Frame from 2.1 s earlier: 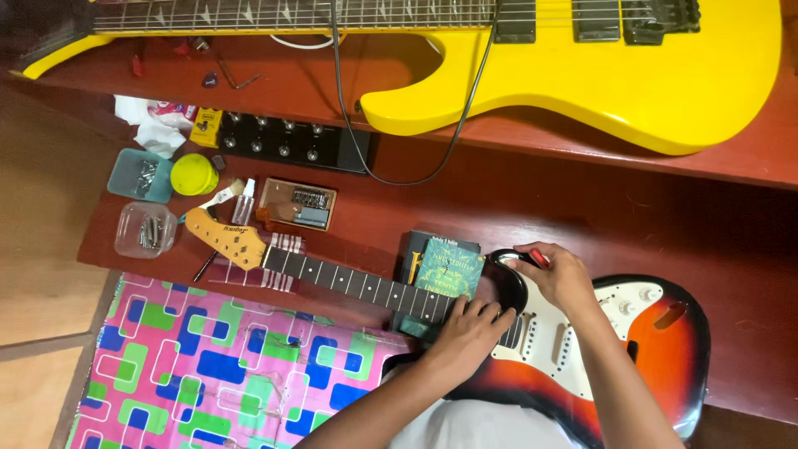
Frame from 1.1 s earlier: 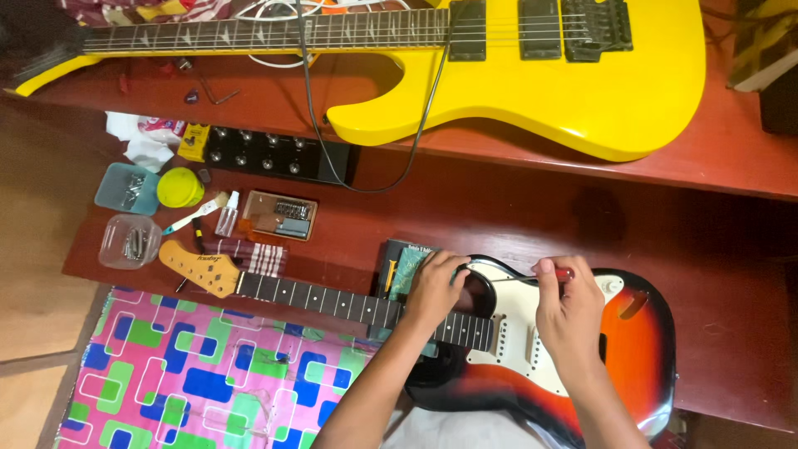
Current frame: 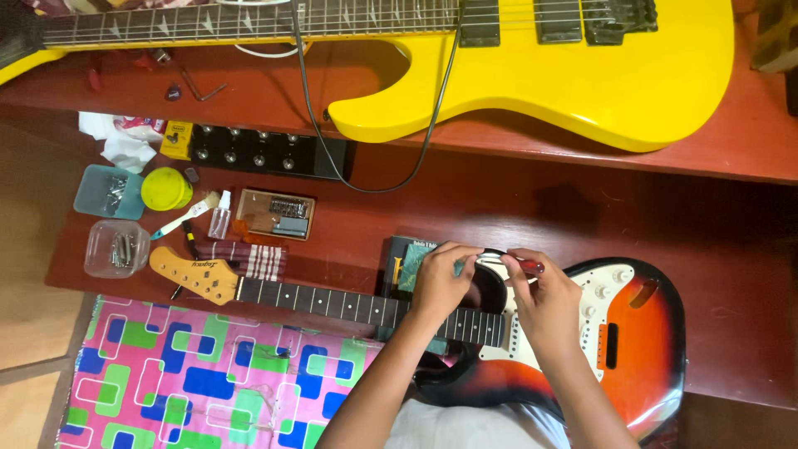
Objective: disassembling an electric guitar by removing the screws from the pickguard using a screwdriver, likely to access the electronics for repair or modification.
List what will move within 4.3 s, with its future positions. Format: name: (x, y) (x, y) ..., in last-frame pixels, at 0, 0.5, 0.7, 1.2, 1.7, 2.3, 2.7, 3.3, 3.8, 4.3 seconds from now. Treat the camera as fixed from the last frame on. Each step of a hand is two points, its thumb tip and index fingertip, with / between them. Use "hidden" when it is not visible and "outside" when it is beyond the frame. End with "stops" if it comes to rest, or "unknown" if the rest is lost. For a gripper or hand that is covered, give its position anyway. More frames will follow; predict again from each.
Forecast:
red-handled screwdriver: (516, 263) (517, 256) (517, 253) (510, 247) (516, 251) (517, 246) (515, 248) (549, 277) (604, 356) (607, 368)
left hand: (473, 259)/(483, 255) (538, 261)/(545, 242) (531, 260)/(531, 243) (523, 251)/(528, 240) (514, 251)/(525, 238) (511, 250)/(521, 241) (504, 260)/(519, 234) (436, 289)/(425, 283) (433, 283)/(424, 282) (431, 279)/(425, 282)
right hand: (509, 257)/(510, 259) (514, 269)/(512, 270) (518, 252)/(523, 262) (511, 256)/(517, 244) (503, 261)/(513, 246) (503, 252)/(515, 255) (510, 251)/(526, 257) (540, 266)/(556, 285) (596, 339)/(616, 357) (602, 357)/(618, 370)

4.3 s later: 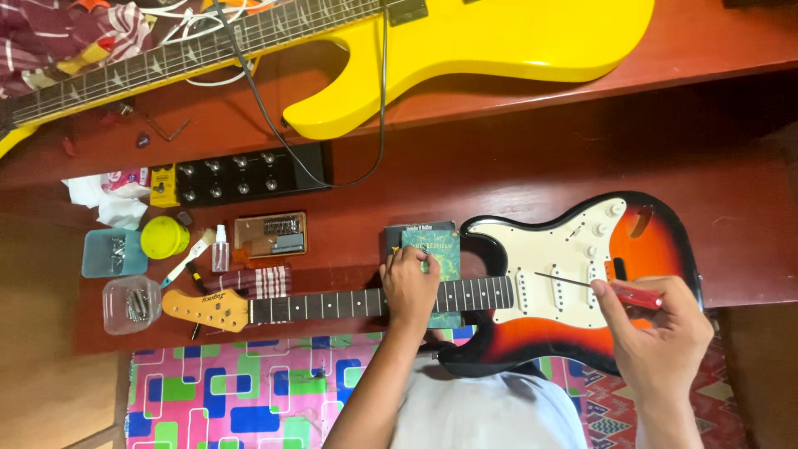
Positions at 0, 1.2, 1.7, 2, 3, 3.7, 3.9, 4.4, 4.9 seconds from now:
red-handled screwdriver: (606, 291) (621, 308) (634, 330) (642, 334) (549, 318) (543, 319) (540, 324) (527, 327) (511, 321)
left hand: (428, 257)/(423, 261) (489, 328)/(495, 319) (499, 327)/(502, 323) (501, 325)/(502, 321) (494, 326)/(496, 321) (492, 326)/(494, 321) (492, 326)/(494, 321) (548, 326)/(551, 312) (522, 327)/(523, 315)
right hand: (598, 282)/(617, 290) (619, 302)/(604, 289) (628, 327)/(614, 331) (636, 328)/(623, 332) (550, 315)/(542, 317) (548, 312)/(543, 316) (522, 320)/(529, 324) (526, 327)/(525, 326) (528, 346)/(525, 299)

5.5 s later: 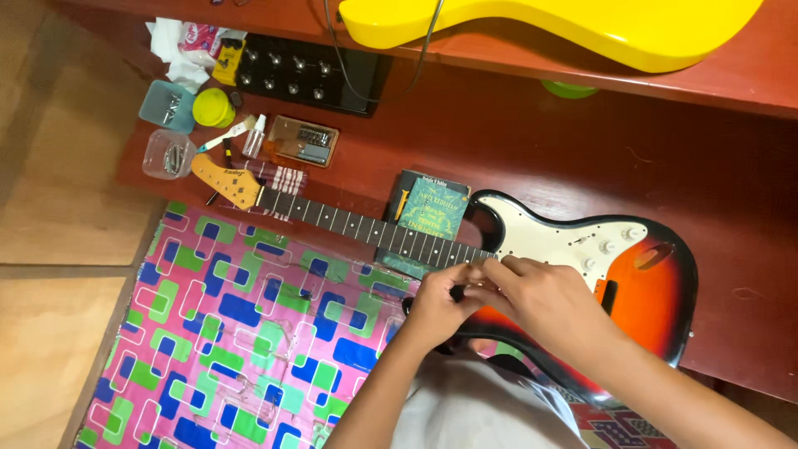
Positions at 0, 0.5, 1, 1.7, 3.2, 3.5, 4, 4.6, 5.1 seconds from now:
red-handled screwdriver: (480, 283) (491, 285) (490, 284) (492, 296) (505, 292) (533, 327) (673, 314) (766, 321) (761, 225)
left hand: (486, 295)/(492, 285) (497, 290)/(503, 284) (504, 293)/(506, 287) (419, 212)/(422, 199) (414, 206)/(411, 207) (407, 222)/(404, 219) (602, 226)/(607, 225) (648, 231)/(655, 228) (646, 233)/(651, 225)
right hand: (479, 291)/(495, 286) (507, 295)/(496, 284) (537, 316)/(517, 309) (490, 312)/(492, 292) (519, 281)/(524, 294) (578, 316)/(552, 320) (730, 301)/(685, 307) outside/(771, 317) outside/(769, 224)

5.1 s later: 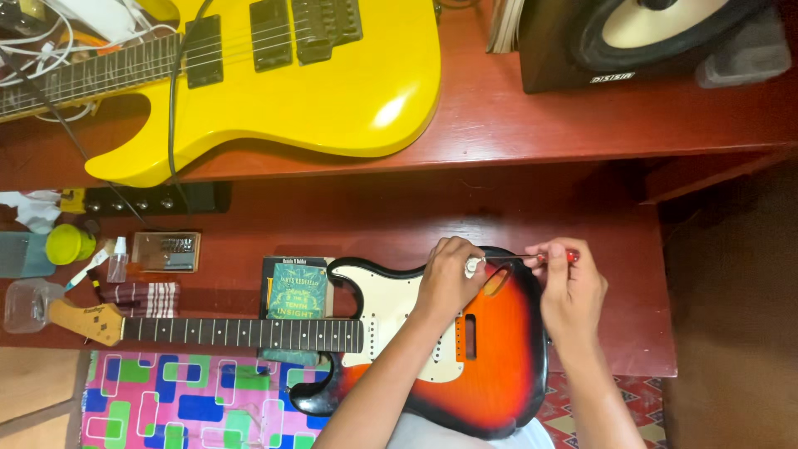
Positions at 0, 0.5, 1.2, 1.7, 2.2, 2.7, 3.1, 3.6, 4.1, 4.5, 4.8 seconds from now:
red-handled screwdriver: (536, 257) (522, 256) (498, 254) (504, 261) (500, 262) (501, 262) (508, 260) (509, 259) (524, 246) (525, 262) (525, 262)
left hand: (480, 267)/(481, 260) (476, 267)/(476, 262) (474, 247)/(488, 230) (513, 272)/(520, 256) (507, 272)/(514, 253) (499, 271)/(510, 248) (505, 268)/(517, 257) (522, 267)/(529, 251) (520, 253)/(517, 241) (522, 270)/(530, 259) (533, 276)/(537, 262)
right hand: (560, 241)/(544, 253) (542, 242)/(527, 252) (502, 261)/(501, 248) (519, 269)/(520, 273) (512, 279)/(507, 262) (506, 284)/(517, 275) (511, 273)/(537, 268) (517, 273)/(528, 260) (522, 267)/(528, 244) (521, 274)/(537, 247) (528, 256)/(560, 257)

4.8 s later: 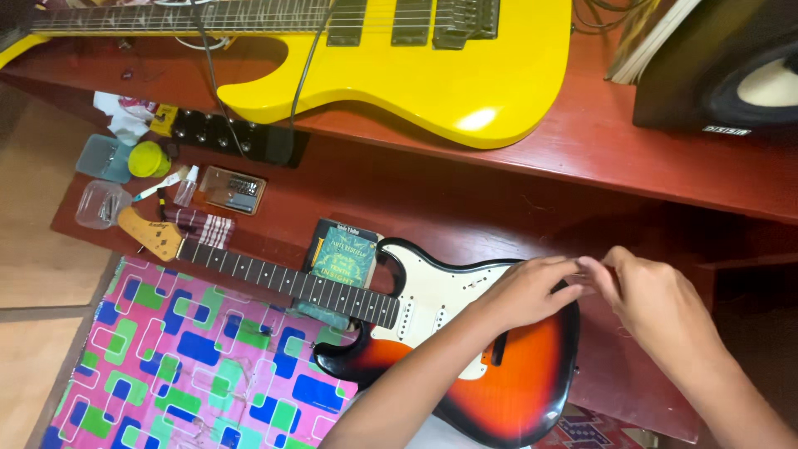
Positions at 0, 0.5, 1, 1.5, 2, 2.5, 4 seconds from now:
red-handled screwdriver: (579, 277) (508, 317) (382, 319) (417, 348) (440, 361) (506, 388) (450, 341)
left hand: (585, 290)/(590, 280) (419, 261)/(436, 244) (337, 252)/(327, 241) (330, 251)/(329, 249) (325, 265)/(331, 262) (408, 344)/(411, 345) (389, 298)/(397, 295)
right hand: (584, 271)/(614, 281) (549, 289)/(536, 293) (401, 275)/(395, 294) (456, 312)/(441, 336) (489, 329)/(462, 356) (549, 357)/(531, 378) (474, 313)/(455, 319)

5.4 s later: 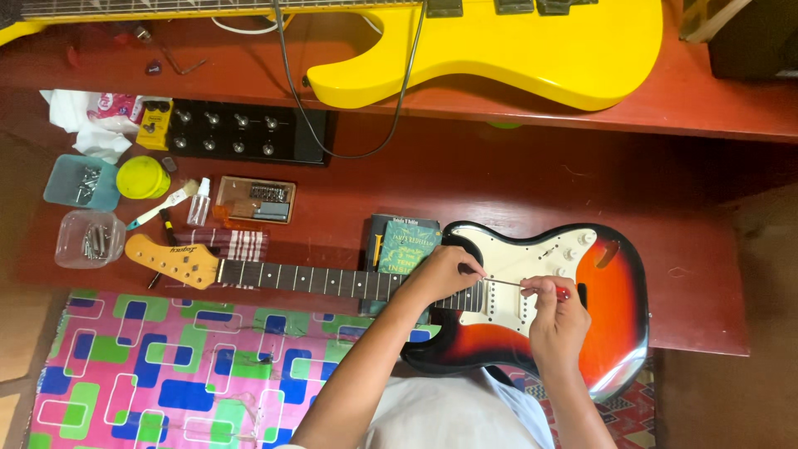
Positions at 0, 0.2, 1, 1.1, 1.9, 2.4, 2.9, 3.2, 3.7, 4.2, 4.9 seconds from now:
red-handled screwdriver: (529, 287) (529, 286) (516, 275) (515, 268) (516, 276) (512, 271) (517, 268) (527, 276) (691, 316) (692, 337) (662, 292)
left hand: (479, 273)/(486, 277) (479, 274)/(486, 277) (534, 282)/(541, 274) (532, 276)/(541, 258) (500, 298)/(529, 280) (514, 276)/(523, 274) (449, 249)/(461, 231) (403, 246)/(405, 235) (513, 274)/(517, 248) (585, 288)/(602, 268) (587, 286)/(596, 261)
right hand: (548, 280)/(528, 284) (547, 279)/(528, 284) (510, 278)/(515, 279) (505, 284)/(513, 273) (510, 271)/(536, 284) (516, 267)/(548, 274) (517, 271)/(549, 273) (530, 267)/(557, 298) (725, 312)/(703, 333) (725, 329)/(708, 352) (672, 285)/(670, 307)

